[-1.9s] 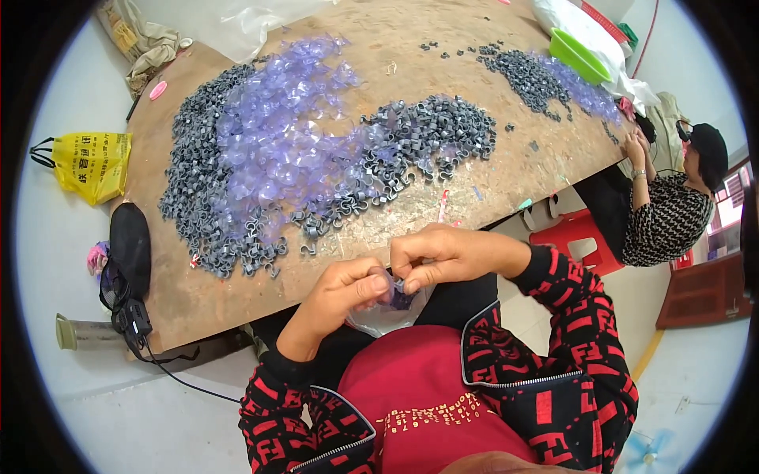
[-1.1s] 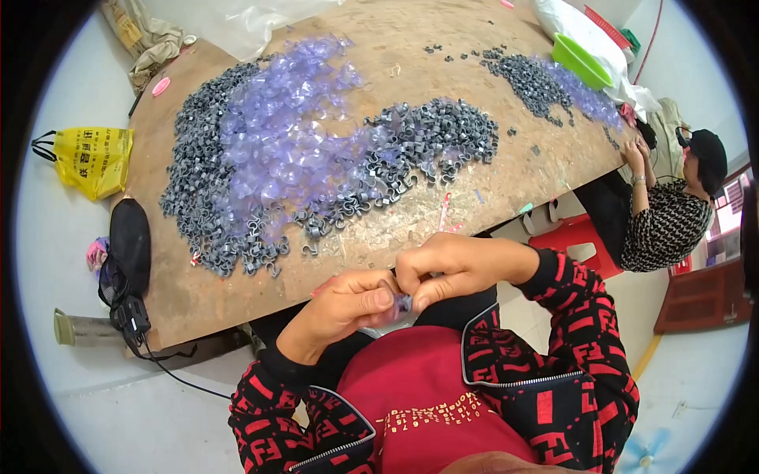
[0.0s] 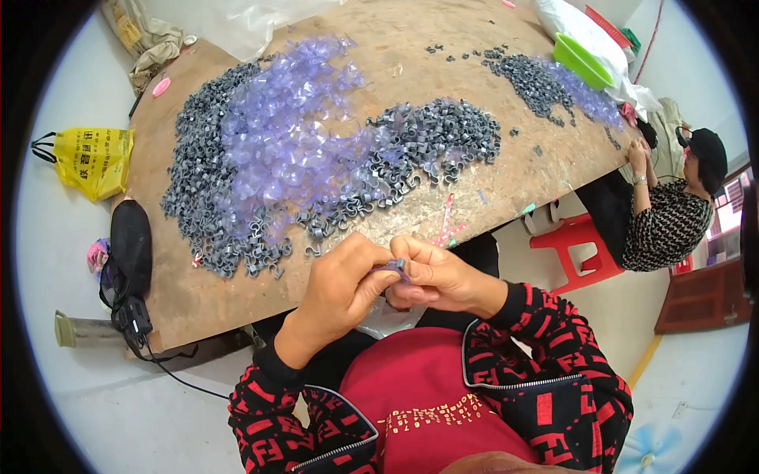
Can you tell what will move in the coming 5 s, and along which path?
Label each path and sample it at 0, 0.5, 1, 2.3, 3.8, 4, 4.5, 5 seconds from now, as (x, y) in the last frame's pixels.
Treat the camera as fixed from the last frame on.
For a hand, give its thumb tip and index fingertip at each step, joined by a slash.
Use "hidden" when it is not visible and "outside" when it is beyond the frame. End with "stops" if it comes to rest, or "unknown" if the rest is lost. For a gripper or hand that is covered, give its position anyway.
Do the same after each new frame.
translucent purple suction cup: (390, 269) (392, 287) (391, 266) hidden hidden hidden hidden hidden
small grey plastic clip: (401, 267) (405, 286) (403, 262) hidden hidden hidden hidden hidden
translucent purple suction cup: hidden hidden hidden hidden (309, 228) (346, 239) (364, 245) (365, 247)
left hand: (393, 274)/(388, 262) (394, 280)/(397, 294) (387, 260)/(390, 274) (326, 257)/(320, 236) (304, 229)/(299, 218) (345, 236)/(344, 221) (366, 244)/(363, 233) (367, 247)/(366, 235)
right hand: (409, 263)/(405, 271) (414, 297)/(421, 276) (407, 275)/(403, 256) (412, 203)/(404, 186) (435, 193)/(426, 189) (433, 195)/(427, 187) (435, 199)/(433, 189) (441, 183)/(434, 174)

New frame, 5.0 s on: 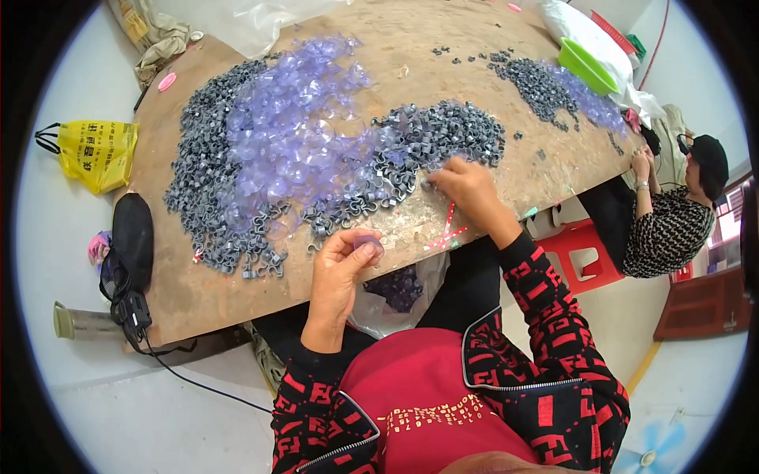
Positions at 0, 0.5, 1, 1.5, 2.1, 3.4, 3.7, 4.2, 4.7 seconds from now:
translucent purple suction cup: (368, 246) (374, 249) (371, 245) (381, 246) (375, 216) (384, 228) (381, 230) (379, 231) (388, 233)
small grey plastic clip: hidden hidden hidden (393, 232) (420, 205) (395, 223) (404, 218) (418, 210) (401, 221)
left hand: (370, 247)/(368, 234) (376, 249)/(374, 238) (374, 245)/(370, 236) (382, 247)/(379, 239) (367, 217)/(370, 209) (378, 230)/(381, 219) (372, 232)/(374, 219) (378, 229)/(379, 221) (384, 234)/(384, 225)
right hand: (445, 184)/(437, 175) (437, 195)/(426, 186) (431, 199)/(420, 191) (400, 240)/(390, 224) (426, 209)/(416, 190) (403, 227)/(393, 211) (412, 230)/(394, 219) (420, 222)/(414, 202) (409, 230)/(405, 213)

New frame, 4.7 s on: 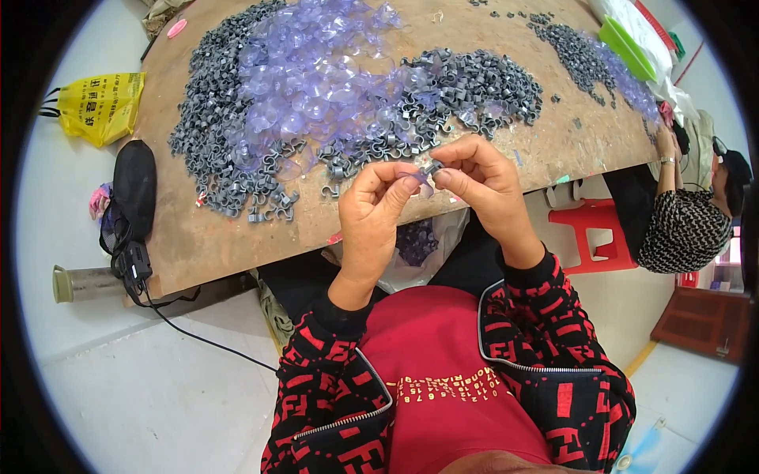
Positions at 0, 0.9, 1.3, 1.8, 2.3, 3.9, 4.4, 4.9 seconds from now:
translucent purple suction cup: (416, 180) (411, 189) (408, 192) (412, 192) (416, 192) (392, 205) (399, 202) (407, 216)
small grey plastic clip: (433, 168) (422, 183) (422, 182) (422, 182) (422, 182) (404, 198) (411, 194) (414, 206)
left hand: (412, 180)/(413, 171) (409, 190)/(409, 182) (397, 198)/(402, 187) (389, 198)/(389, 195) (405, 192)/(410, 189) (385, 202)/(386, 193) (387, 204)/(387, 191) (389, 228)/(394, 206)
right hand: (441, 179)/(438, 159) (432, 189)/(434, 174) (434, 196)/(438, 186) (417, 218)/(423, 211) (431, 189)/(428, 177) (412, 204)/(408, 187) (417, 192)/(411, 185) (419, 214)/(417, 198)

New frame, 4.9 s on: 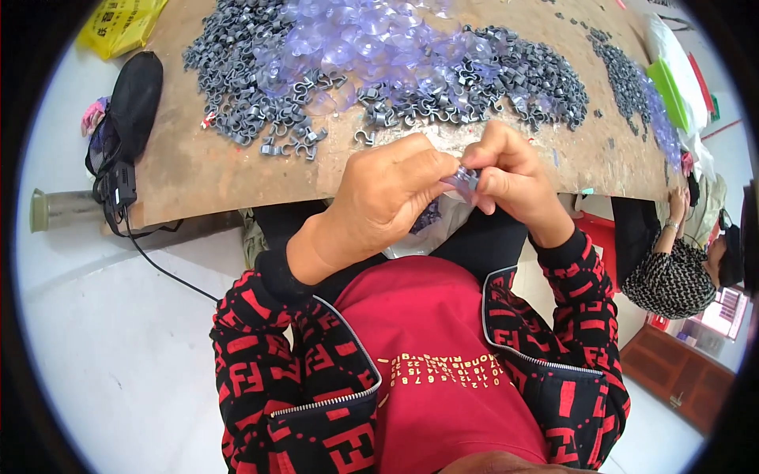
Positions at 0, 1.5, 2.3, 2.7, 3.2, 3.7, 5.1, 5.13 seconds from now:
translucent purple suction cup: (460, 184) (455, 195) (448, 204) (455, 194) (440, 226) hidden hidden hidden
small grey plastic clip: (470, 175) (470, 187) (463, 198) (468, 184) hidden hidden hidden hidden
left hand: (436, 192)/(451, 170) (452, 194)/(451, 186) (452, 208)/(451, 205) (454, 188)/(460, 178) (432, 229)/(440, 217) (388, 197)/(387, 185) (446, 151)/(447, 136) (446, 151)/(446, 136)
right hand: (476, 186)/(473, 168) (481, 192)/(482, 178) (473, 213)/(480, 191) (475, 199)/(482, 179) (464, 164)/(467, 157) (385, 151)/(377, 136) (486, 146)/(486, 132) (485, 146)/(486, 130)

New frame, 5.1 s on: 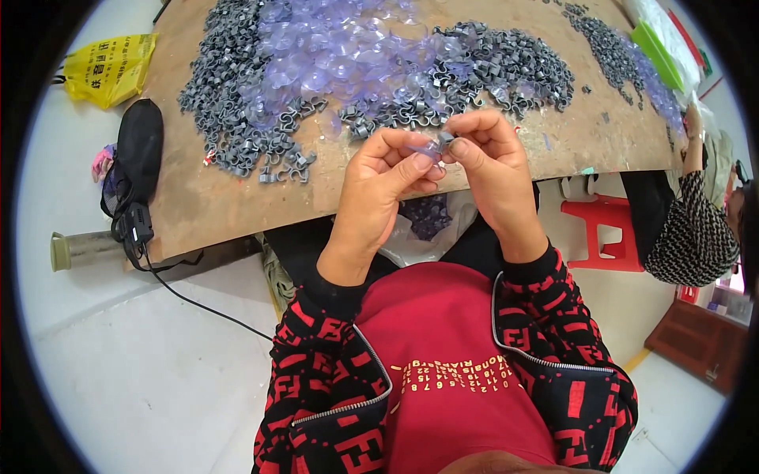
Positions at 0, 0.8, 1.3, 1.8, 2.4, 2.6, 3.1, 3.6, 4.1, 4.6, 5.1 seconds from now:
translucent purple suction cup: (428, 153) (425, 156) (423, 164) (430, 168) (447, 185) (446, 189) (435, 208) (436, 213) (452, 215) (456, 214) (442, 188)
small grey plastic clip: (446, 140) (440, 147) (438, 155) (447, 166) (459, 180) (455, 184) (447, 206) (450, 207) (462, 206) (465, 207) (454, 180)
left hand: (422, 155)/(422, 140) (418, 157)/(423, 146) (417, 162)/(423, 153) (425, 170)/(434, 168) (436, 185)/(439, 174) (431, 189)/(434, 179) (427, 198)/(435, 204) (433, 212)/(432, 210) (439, 212)/(443, 202) (441, 211)/(445, 202) (434, 192)/(434, 176)
right hand: (459, 143)/(458, 127) (446, 155)/(438, 134) (447, 165)/(441, 141) (457, 164)/(446, 150) (471, 176)/(463, 166) (469, 175)/(464, 174) (457, 222)/(467, 208) (464, 222)/(473, 199) (480, 204)/(476, 201) (466, 214)/(463, 206) (467, 180)/(458, 170)

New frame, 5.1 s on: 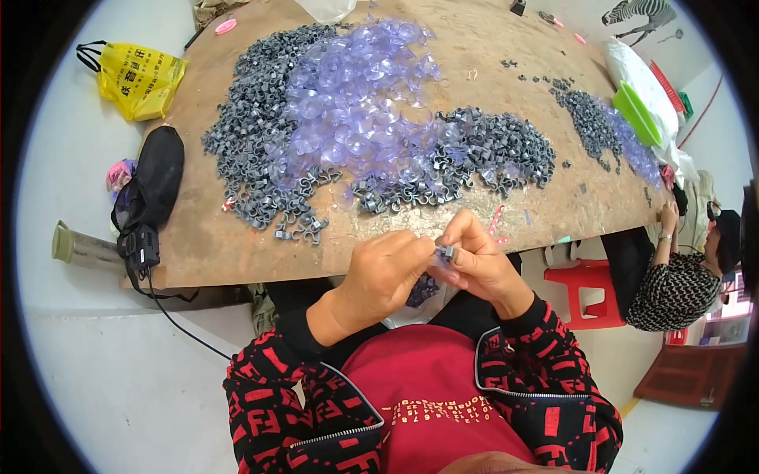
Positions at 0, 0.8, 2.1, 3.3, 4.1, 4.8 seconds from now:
translucent purple suction cup: (438, 258) (444, 275) (435, 260) (433, 288) (419, 219) hidden
small grey plastic clip: (447, 252) (452, 270) (449, 252) (447, 285) (433, 215) hidden
left hand: (431, 262)/(432, 249) (437, 278)/(441, 266) (433, 255)/(439, 252) (436, 288)/(435, 282) (420, 219)/(426, 213) (421, 302)/(425, 293)
right hand: (458, 252)/(450, 244) (459, 276)/(455, 267) (454, 257)/(452, 253) (457, 285)/(454, 276) (464, 202)/(453, 192) (449, 188)/(445, 179)

